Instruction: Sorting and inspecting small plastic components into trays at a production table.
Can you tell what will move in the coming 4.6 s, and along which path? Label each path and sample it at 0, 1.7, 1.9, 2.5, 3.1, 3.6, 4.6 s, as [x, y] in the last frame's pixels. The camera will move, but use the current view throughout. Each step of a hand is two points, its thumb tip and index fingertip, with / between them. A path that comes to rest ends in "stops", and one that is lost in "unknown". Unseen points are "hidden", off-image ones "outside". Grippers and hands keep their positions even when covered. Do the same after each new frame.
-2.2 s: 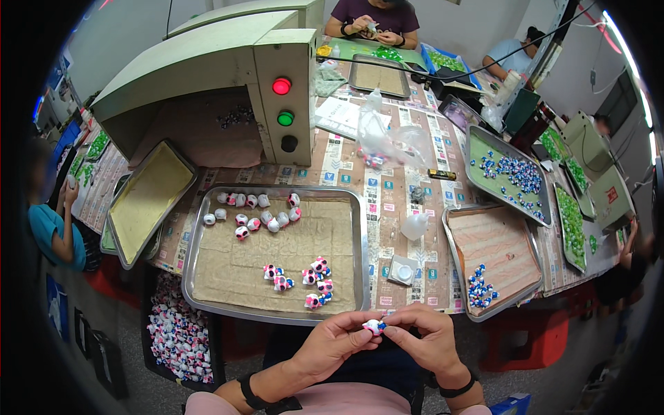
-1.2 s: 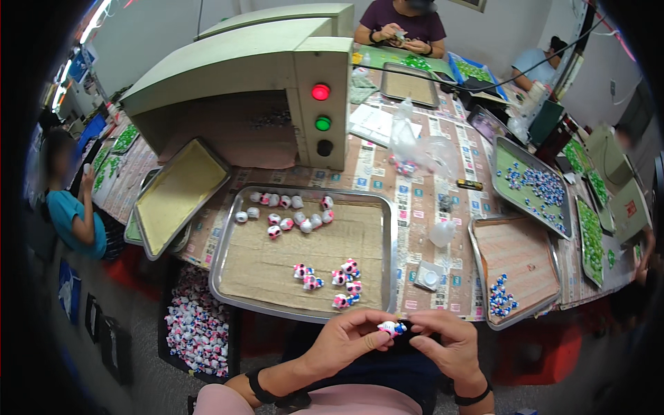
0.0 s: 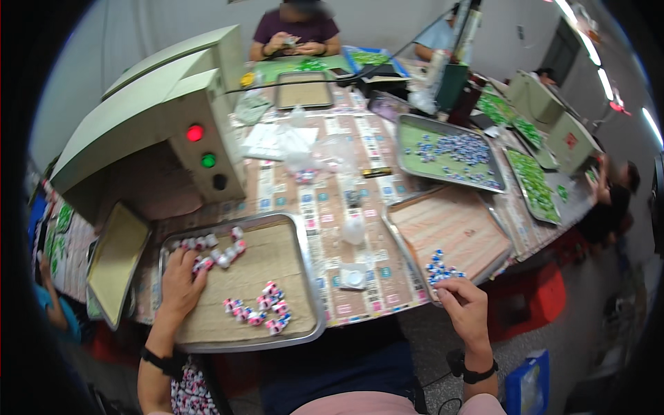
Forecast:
pink-white toy head: hidden [319, 334] [322, 336] [323, 334] [337, 331] [341, 338] [260, 332]
small blue toy body: hidden [380, 284] [370, 276] [360, 277] [349, 330] [350, 338] [268, 332]
left hand: [202, 271]/[196, 256] [316, 335]/[327, 318] [318, 338]/[329, 323] [318, 339]/[329, 324] [333, 337]/[340, 320] [340, 344]/[344, 328] [261, 338]/[259, 324]
right hand: [441, 292]/[440, 285] [385, 289]/[383, 277] [375, 280]/[372, 271] [368, 279]/[364, 274] [355, 334]/[353, 321] [355, 341]/[352, 331] [434, 289]/[433, 283]

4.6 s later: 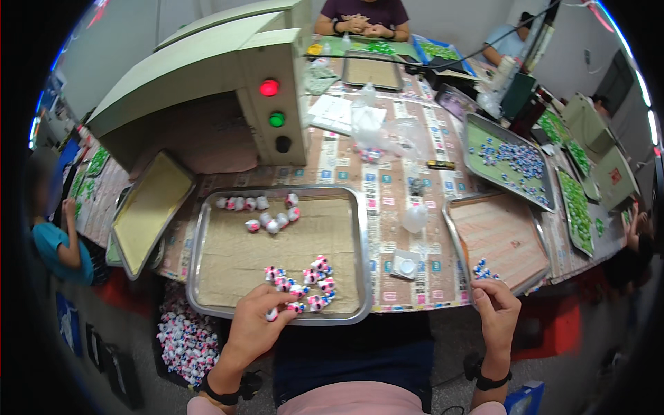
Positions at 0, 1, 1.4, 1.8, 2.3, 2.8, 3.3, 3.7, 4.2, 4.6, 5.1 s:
pink-white toy head: hidden [360, 334] [376, 323] [372, 327] [368, 332] [370, 325] [376, 331] [375, 337] [350, 330] [242, 289] [243, 273]
small blue toy body: hidden [480, 257] [450, 283] [425, 274] [407, 265] [397, 303] [385, 329] [384, 335] [364, 329] [250, 289] [250, 283]
left hand: [292, 314]/[293, 298] [350, 322]/[368, 323] [366, 326]/[382, 308] [363, 330]/[376, 316] [357, 335]/[372, 319] [361, 329]/[373, 313] [373, 337]/[379, 319] [374, 342]/[381, 326] [348, 335]/[354, 321] [243, 297]/[240, 282] [245, 299]/[253, 280]
right hand: [475, 291]/[475, 284] [484, 259]/[482, 250] [458, 286]/[451, 273] [428, 281]/[426, 269] [411, 270]/[411, 264] [404, 306]/[405, 295] [391, 333]/[389, 322] [389, 339]/[389, 329] [395, 338]/[393, 320] [480, 272]/[481, 264] [485, 266]/[476, 259]

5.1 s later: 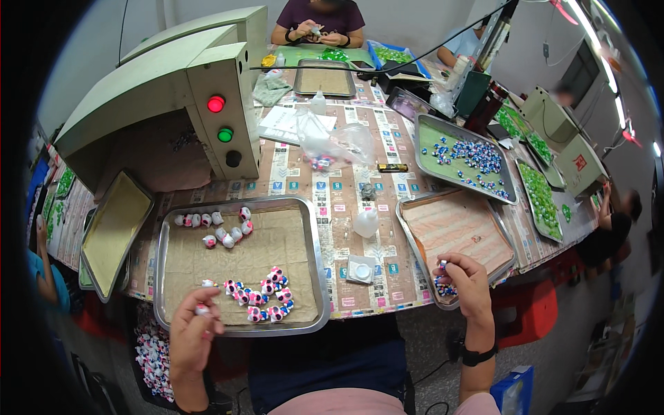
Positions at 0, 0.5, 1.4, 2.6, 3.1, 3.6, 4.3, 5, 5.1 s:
pink-white toy head: [202, 310] [321, 317] [320, 327] [339, 333] [331, 332] [226, 314] [221, 312] [216, 310] [216, 310]
pink-white toy head: hidden [305, 344] hidden hidden [303, 343] [274, 333] [238, 319] [328, 320] [331, 318]
small blue toy body: [443, 265] [400, 284] [364, 270] [347, 331] [341, 331] [234, 313] [229, 310] [224, 305] [224, 305]
small blue toy body: hidden hidden hidden hidden hidden hidden [447, 268] [415, 288] [399, 294]
left hand: [210, 312]/[216, 293] [312, 317]/[329, 304] [315, 328]/[328, 311] [336, 336]/[341, 321] [328, 337]/[333, 322] [231, 319]/[227, 305] [252, 333]/[250, 309] [326, 325]/[337, 308] [323, 317]/[338, 304]
right hand: [449, 264]/[440, 258] [406, 285]/[400, 276] [370, 271]/[368, 267] [352, 337]/[351, 325] [348, 338]/[346, 323] [428, 294]/[427, 288] [453, 271]/[452, 266] [421, 290]/[412, 279] [405, 298]/[396, 287]

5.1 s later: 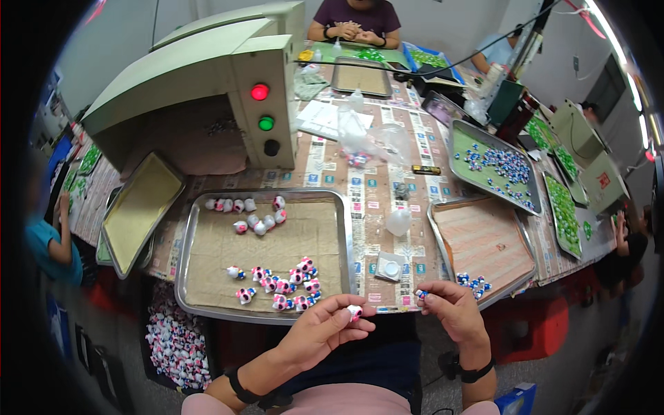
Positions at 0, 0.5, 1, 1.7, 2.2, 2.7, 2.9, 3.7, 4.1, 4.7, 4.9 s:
pink-white toy head: [354, 312] [347, 320] [346, 316] [362, 318] [361, 323] [348, 323] [278, 285] [269, 262] stops
pink-white toy head: hidden hidden hidden hidden hidden hidden hidden hidden hidden [272, 297] [328, 317]
small blue toy body: [421, 294] [399, 273] [388, 265] [372, 318] [371, 324] [361, 323] [341, 310] [279, 263] stops
left hand: [348, 311]/[363, 299] [338, 315]/[357, 302] [340, 319]/[356, 305] [356, 323]/[366, 308] [358, 328]/[367, 314] [345, 329]/[353, 312] [300, 285]/[297, 269] [268, 240]/[267, 215] [253, 219]/[251, 209] [258, 283]/[283, 286] [316, 315]/[337, 306]
right hand: [428, 298]/[419, 286] [404, 278]/[402, 267] [396, 270]/[393, 263] [379, 322]/[376, 309] [375, 330]/[373, 318] [366, 331]/[365, 316] [385, 324]/[383, 306] [399, 321]/[397, 312] [431, 308]/[430, 298] [479, 282]/[478, 274] [480, 284]/[482, 273]

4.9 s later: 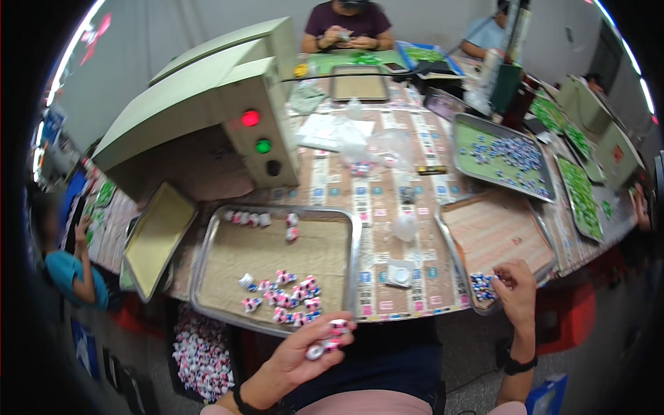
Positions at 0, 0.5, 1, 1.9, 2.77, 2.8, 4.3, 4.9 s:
pink-white toy head: [338, 327] [362, 328] [367, 327] [373, 322] [378, 334] [377, 334] [328, 297] [328, 297]
pink-white toy head: [314, 353] [335, 353] [340, 354] [354, 328] [354, 335] [353, 334] [362, 338] [361, 335]
pink-white toy head: [330, 344] [351, 345] [353, 345] hidden hidden hidden hidden hidden
small blue toy body: [496, 277] [433, 292] [419, 279] [401, 288] [388, 333] [387, 332] [337, 299] [337, 299]
small blue toy body: hidden hidden hidden hidden hidden hidden [466, 279] [410, 278]
left hand: [326, 325]/[347, 315] [349, 322]/[367, 317] [354, 323]/[371, 316] [365, 327]/[374, 314] [372, 336]/[378, 324] [371, 336]/[378, 323] [363, 339]/[377, 327] [350, 335]/[368, 322]
right hand: [495, 281]/[497, 270] [434, 298]/[433, 286] [421, 286]/[417, 275] [410, 293]/[408, 283] [388, 340]/[387, 327] [387, 341]/[386, 327] [471, 284]/[464, 270] [415, 283]/[412, 272]

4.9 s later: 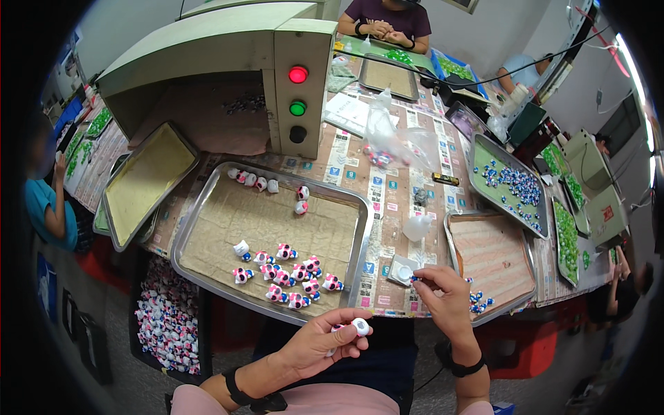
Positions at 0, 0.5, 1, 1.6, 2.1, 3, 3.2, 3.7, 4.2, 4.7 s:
pink-white toy head: [360, 327] [362, 327] [371, 322] [372, 329] [343, 310] [333, 303] stops
pink-white toy head: hidden hidden [346, 326] [345, 330] [316, 310] [347, 314] [352, 317] [355, 327] [367, 323] [371, 323]
small blue toy body: [415, 278] [406, 271] [387, 322] [382, 330] [353, 312] hidden hidden hidden hidden hidden
small blue toy body: hidden hidden hidden hidden hidden [464, 285] [434, 299] [409, 274] [407, 280] [385, 323]
left hand: [351, 326]/[368, 315] [353, 327]/[370, 314] [361, 325]/[374, 309] [368, 332]/[375, 318] [341, 316]/[349, 301] [348, 321]/[363, 309] [351, 325]/[368, 309] [353, 328]/[366, 316] [360, 329]/[374, 314] [366, 329]/[374, 312]
right hand: [418, 284]/[418, 273] [410, 278]/[409, 272] [393, 328]/[396, 316] [385, 338]/[387, 327] [424, 315]/[430, 299] [468, 288]/[469, 279] [436, 303]/[435, 291] [411, 279]/[412, 270] [412, 287]/[412, 278] [390, 329]/[392, 318]

